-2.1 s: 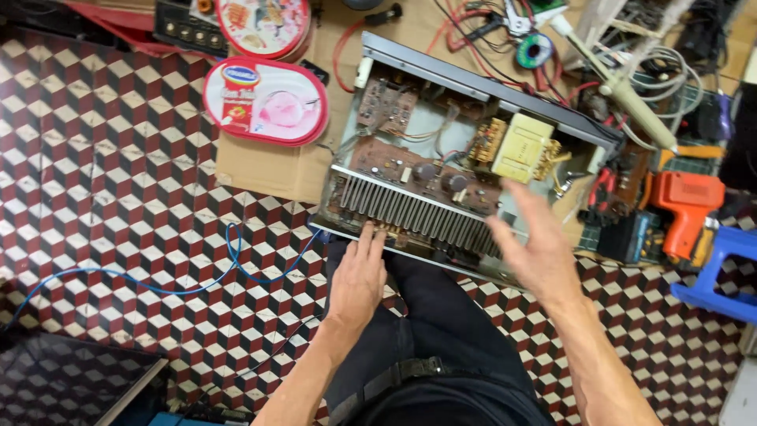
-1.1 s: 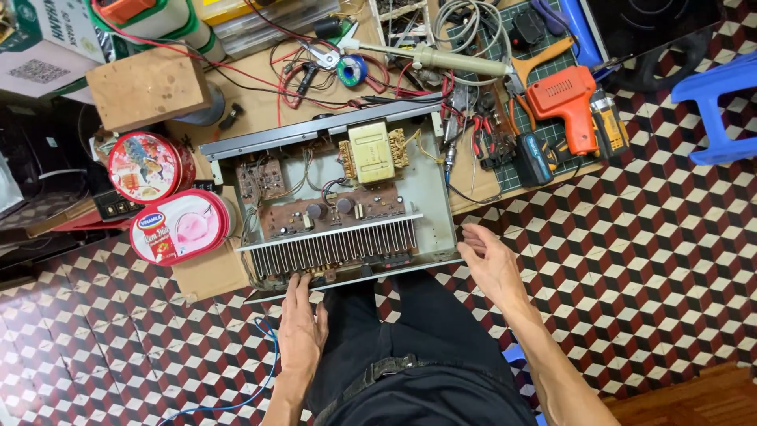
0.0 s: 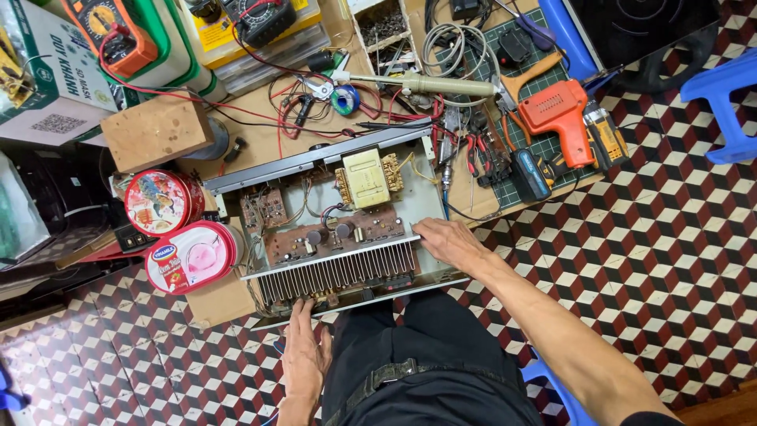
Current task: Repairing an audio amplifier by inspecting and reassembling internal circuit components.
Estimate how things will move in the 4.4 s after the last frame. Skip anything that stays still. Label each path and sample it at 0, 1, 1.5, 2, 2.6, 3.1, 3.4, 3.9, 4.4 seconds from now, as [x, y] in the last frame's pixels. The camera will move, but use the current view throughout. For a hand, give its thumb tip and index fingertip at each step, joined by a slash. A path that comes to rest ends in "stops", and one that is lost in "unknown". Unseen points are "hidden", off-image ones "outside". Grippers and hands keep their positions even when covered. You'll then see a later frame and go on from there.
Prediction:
right hand: [427, 241]/[419, 229] [425, 241]/[415, 230] [424, 238]/[413, 229] [423, 237]/[417, 221] [424, 235]/[415, 225] [433, 231]/[429, 215] [427, 231]/[425, 217] [291, 300]/[278, 266] [294, 304]/[280, 260]

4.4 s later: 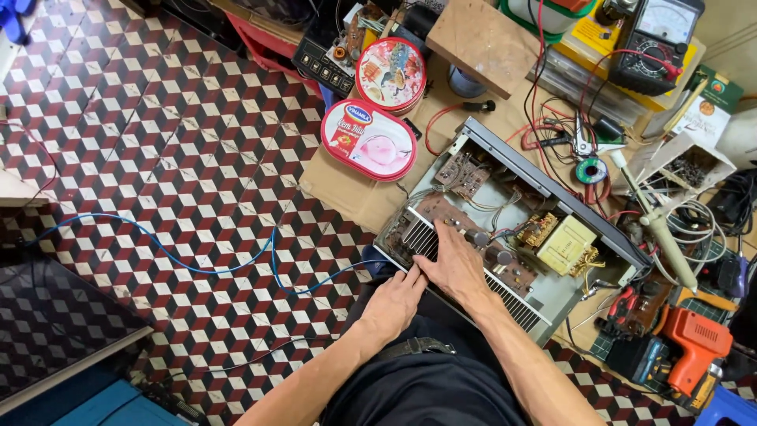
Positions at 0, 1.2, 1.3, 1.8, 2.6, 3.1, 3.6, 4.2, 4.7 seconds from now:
small brown circuit board: [418, 266] [427, 268] [424, 271] [427, 276] stops
right hand: [417, 262]/[440, 221] [433, 254]/[448, 213] [470, 244]/[481, 216] [470, 304]/[483, 261] [469, 312]/[481, 271] [469, 311]/[482, 267] [470, 306]/[482, 265] stops

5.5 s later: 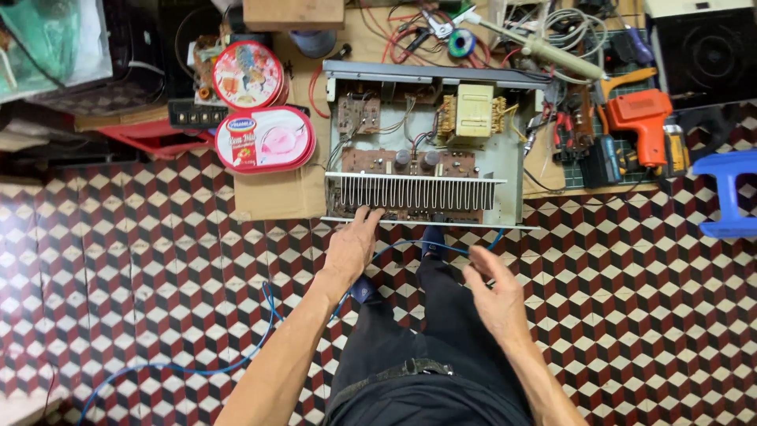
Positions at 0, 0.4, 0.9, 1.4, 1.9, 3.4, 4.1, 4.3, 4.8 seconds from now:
small brown circuit board: [381, 213] [379, 211] [383, 207] [393, 205] [394, 205] [391, 213] [388, 218] [391, 216] [387, 208]
left hand: [371, 236]/[378, 211] [367, 235]/[375, 208] [364, 226]/[379, 202] [366, 229]/[383, 201] [364, 232]/[382, 199] [372, 243]/[372, 238] [375, 231]/[381, 231] [375, 228]/[380, 227] [375, 220]/[377, 220]
right hand: [468, 270]/[474, 248] [480, 282]/[489, 262] [415, 242]/[419, 228] [407, 224]/[421, 201] [402, 217]/[413, 201] [407, 229]/[414, 211] [409, 238]/[408, 217] [409, 235]/[411, 216] [408, 219]/[407, 205]

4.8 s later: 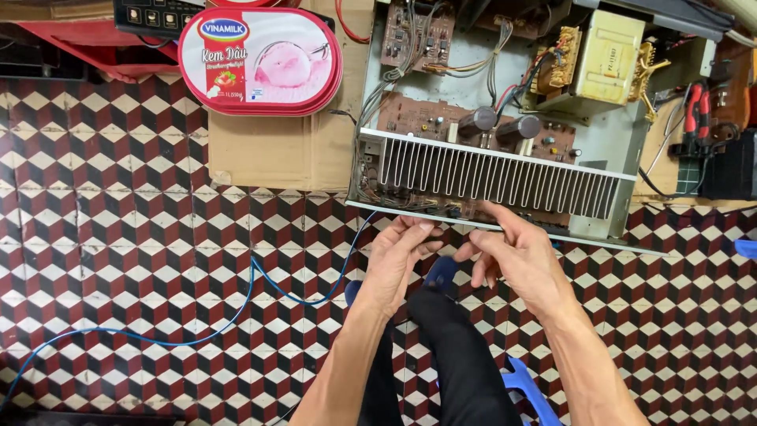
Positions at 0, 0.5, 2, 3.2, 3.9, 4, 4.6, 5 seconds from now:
small brown circuit board: [442, 206] [455, 181] hidden hidden hidden hidden hidden hidden
left hand: [423, 223]/[426, 221] [429, 212]/[433, 211] [416, 229]/[427, 208] [431, 225]/[438, 202] [426, 298]/[435, 292] [468, 282]/[477, 255] [528, 250]/[492, 203] [527, 238]/[485, 195]
right hand: [478, 233]/[471, 204] [484, 220]/[493, 190] [505, 237]/[514, 215] [499, 236]/[508, 212] [506, 240]/[516, 221] [507, 241]/[517, 225] [497, 241]/[507, 225] [499, 239]/[510, 221]

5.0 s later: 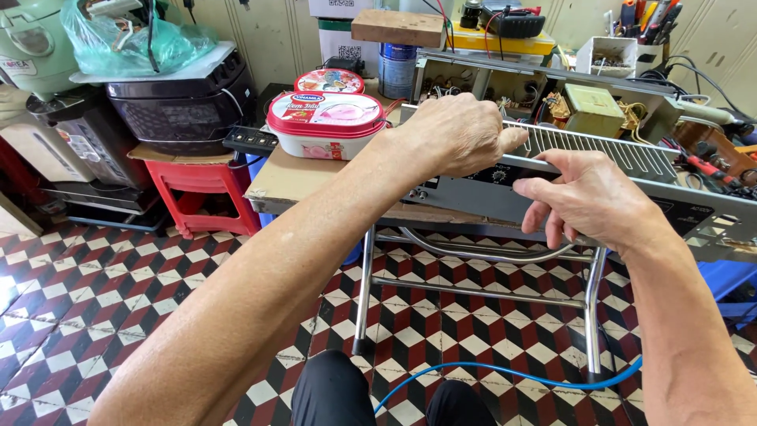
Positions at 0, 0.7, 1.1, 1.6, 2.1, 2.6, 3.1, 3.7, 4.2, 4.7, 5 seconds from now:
left hand: [524, 132]/[481, 155] [511, 143]/[477, 168] [511, 145]/[476, 173] [499, 154]/[473, 167] [504, 148]/[474, 166] [512, 145]/[481, 165] [514, 129]/[489, 154] [513, 126]/[487, 151] [473, 133]/[444, 148] [455, 131]/[432, 150] [453, 126]/[437, 149]
right hand: [514, 184]/[520, 192] [515, 175]/[514, 177] [512, 182]/[512, 180] [512, 181]/[515, 166] [527, 177]/[527, 189] [526, 174]/[524, 185] [526, 173]/[531, 190] [517, 171]/[522, 182] [521, 170]/[530, 184] stops

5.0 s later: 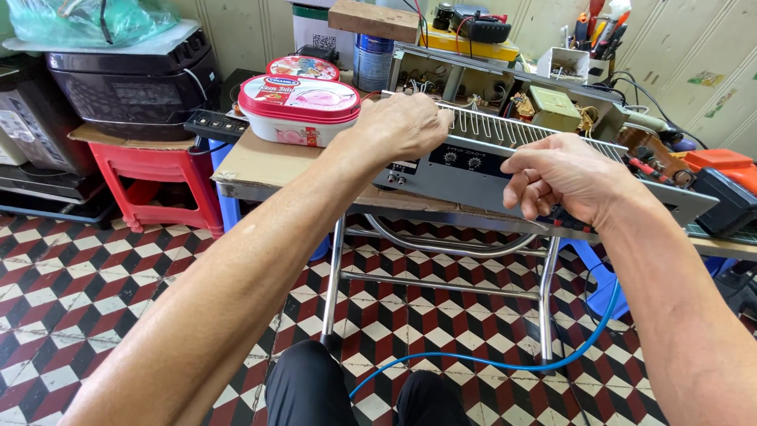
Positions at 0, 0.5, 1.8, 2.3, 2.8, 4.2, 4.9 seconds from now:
left hand: [443, 115]/[424, 138] [446, 110]/[425, 134] [448, 119]/[424, 136] [449, 112]/[420, 135] [448, 111]/[422, 134] [426, 103]/[415, 118] [439, 94]/[428, 108]
right hand: [507, 163]/[510, 179] [509, 163]/[513, 173] [507, 159]/[513, 168] [505, 161]/[511, 172] [506, 158]/[514, 168] [488, 163]/[471, 179] [508, 146]/[480, 173]

